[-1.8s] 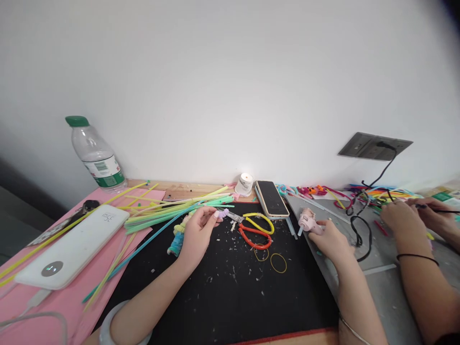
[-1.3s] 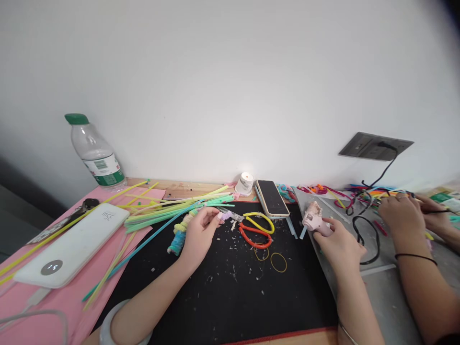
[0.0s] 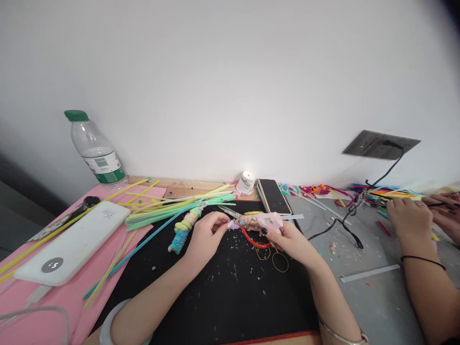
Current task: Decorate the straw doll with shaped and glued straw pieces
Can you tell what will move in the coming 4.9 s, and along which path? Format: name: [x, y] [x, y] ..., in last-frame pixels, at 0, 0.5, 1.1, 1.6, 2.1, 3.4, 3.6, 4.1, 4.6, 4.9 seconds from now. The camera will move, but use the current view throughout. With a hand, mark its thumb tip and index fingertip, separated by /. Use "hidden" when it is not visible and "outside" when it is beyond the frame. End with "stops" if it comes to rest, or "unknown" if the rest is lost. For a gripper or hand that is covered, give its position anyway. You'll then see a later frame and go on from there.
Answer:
pink hot glue gun: [264, 222] [264, 224] [266, 224] [317, 214] [315, 226] [320, 231] stops
small lilac pipe-cleaner bow: [233, 224] [232, 224] [232, 223] [223, 213] [219, 208] [215, 207] [216, 207] [217, 208] [219, 208] [220, 210]
tiny pink bead: hidden hidden hidden hidden [221, 217] [221, 217] [221, 217] [221, 217] [219, 233] [219, 229]
left hand: [228, 224]/[230, 223] [227, 223]/[229, 222] [224, 221]/[228, 222] [220, 213]/[219, 212] [215, 209]/[213, 208] [213, 207]/[210, 206] [213, 207]/[210, 206] [214, 208]/[212, 206] [214, 208]/[213, 207] [217, 211]/[217, 209]
right hand: [264, 230]/[266, 239] [263, 233]/[254, 226] [267, 233]/[261, 231] [314, 223]/[316, 218] [316, 220]/[314, 219] [236, 214]/[234, 227] [234, 218]/[227, 221] [229, 220]/[221, 219] [223, 232]/[217, 236] [224, 230]/[218, 231]

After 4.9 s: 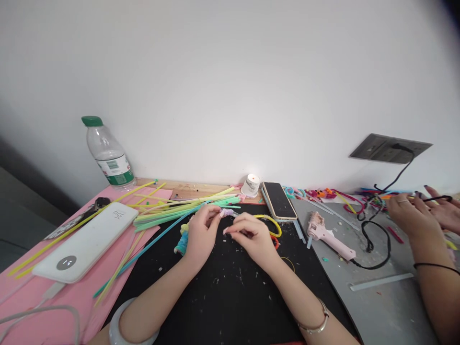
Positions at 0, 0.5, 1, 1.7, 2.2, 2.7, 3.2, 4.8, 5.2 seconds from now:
small lilac pipe-cleaner bow: [226, 213] [232, 220] [232, 220] [232, 221] [232, 223] [231, 216] [233, 218] [246, 208] [247, 208]
blue, yellow and green pipe-cleaner doll: [183, 240] [183, 240] [183, 240] [183, 240] [183, 240] [183, 240] [183, 240] [195, 230] [205, 236]
tiny pink bead: [225, 232] [235, 219] hidden hidden hidden hidden hidden hidden hidden
right hand: [230, 233]/[224, 234] [242, 219]/[234, 218] [242, 219]/[235, 217] [241, 221]/[235, 222] [240, 221]/[234, 224] [241, 221]/[238, 213] [242, 217]/[237, 215] [250, 210]/[249, 210] [250, 210]/[250, 210]

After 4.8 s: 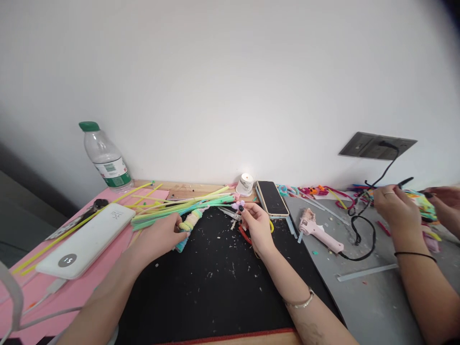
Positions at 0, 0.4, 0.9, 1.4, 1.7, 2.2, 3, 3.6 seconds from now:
small lilac pipe-cleaner bow: [238, 205] [238, 205] [242, 202] [230, 212] [237, 206] [238, 206] [239, 205] [231, 212]
blue, yellow and green pipe-cleaner doll: [188, 226] [197, 231] [212, 219] [221, 209] [228, 199] [232, 202] [233, 199] [209, 203]
left hand: [186, 232]/[180, 231] [201, 240]/[191, 222] [225, 223]/[222, 215] [230, 216]/[224, 205] [236, 206]/[230, 195] [242, 211]/[236, 197] [242, 209]/[237, 196] [221, 210]/[216, 204]
right hand: [241, 206]/[241, 207] [241, 207]/[241, 207] [246, 205]/[247, 205] [233, 214]/[234, 211] [240, 209]/[241, 206] [240, 208]/[245, 203] [242, 208]/[245, 202] [234, 213]/[236, 209]

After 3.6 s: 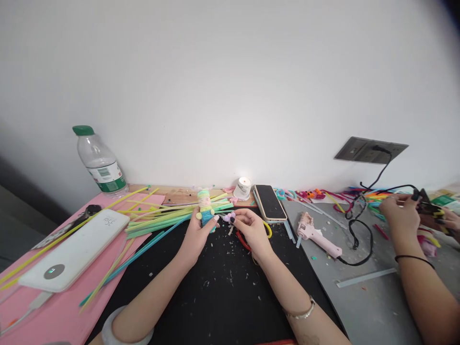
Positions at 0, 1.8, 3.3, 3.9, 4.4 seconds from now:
pink hot glue gun: [316, 235] [311, 232] [239, 225] [241, 224] [246, 223]
small lilac pipe-cleaner bow: [229, 218] [219, 216] stops
left hand: [218, 216]/[213, 210] [216, 216]/[207, 209] [218, 227]/[212, 210] [219, 224]/[211, 209] [216, 219]/[207, 207]
right hand: [231, 219]/[233, 214] [313, 236]/[319, 228] [234, 234]/[230, 227] [235, 233]/[233, 229] [242, 231]/[236, 220]

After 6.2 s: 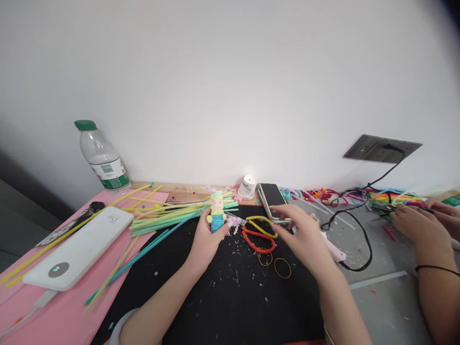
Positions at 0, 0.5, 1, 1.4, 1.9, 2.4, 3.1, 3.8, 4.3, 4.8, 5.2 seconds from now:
small lilac pipe-cleaner bow: [233, 220] [237, 225] [249, 215] [233, 226] [233, 226] [230, 225] [230, 226] [228, 224] [228, 223] [216, 211] [216, 213]
blue, yellow and green pipe-cleaner doll: [217, 212] [220, 214] [221, 215] [227, 218] [230, 219] [229, 219] [229, 219] [228, 218] [228, 218] [216, 208] [217, 208]
left hand: [232, 220]/[222, 212] [235, 223]/[225, 213] [235, 224]/[225, 213] [235, 231]/[229, 213] [235, 232]/[230, 210] [234, 232]/[229, 210] [234, 232]/[232, 211] [234, 230]/[230, 210] [233, 229]/[229, 208] [219, 211]/[221, 203] [223, 211]/[224, 206]
right hand: [276, 223]/[271, 208] [239, 228]/[234, 222] [251, 218]/[247, 214] [238, 229]/[231, 222] [235, 229]/[230, 223] [234, 230]/[230, 219] [236, 228]/[229, 224] [237, 227]/[229, 223] [237, 227]/[228, 221] [252, 219]/[252, 220] [252, 216]/[254, 233]

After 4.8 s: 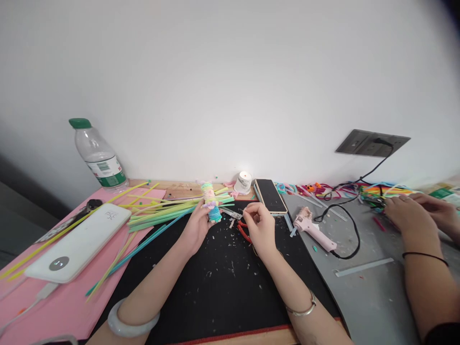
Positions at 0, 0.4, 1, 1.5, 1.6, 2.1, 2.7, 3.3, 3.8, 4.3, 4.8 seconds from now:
small lilac pipe-cleaner bow: [211, 205] [211, 206] [212, 208] [212, 208] [213, 208] [216, 206] [216, 207] [218, 210] [219, 215] [221, 222] [219, 226]
blue, yellow and green pipe-cleaner doll: [211, 202] [212, 202] [213, 204] [214, 204] [216, 204] [218, 205] [217, 206] [218, 206] [219, 208] [221, 211] [217, 213]
left hand: [214, 205]/[216, 197] [218, 204]/[219, 201] [220, 206]/[219, 200] [220, 206]/[220, 202] [222, 207]/[221, 203] [219, 205]/[222, 204] [221, 206]/[222, 204] [227, 211]/[223, 202] [228, 220]/[223, 200] [225, 226]/[226, 211] [225, 225]/[225, 211]
right hand: [246, 212]/[246, 213] [246, 210]/[248, 225] [247, 209]/[248, 225] [246, 210]/[248, 225] [246, 210]/[248, 225] [246, 210]/[248, 225] [245, 210]/[248, 226] [245, 211]/[245, 225] [250, 208]/[250, 221] stops

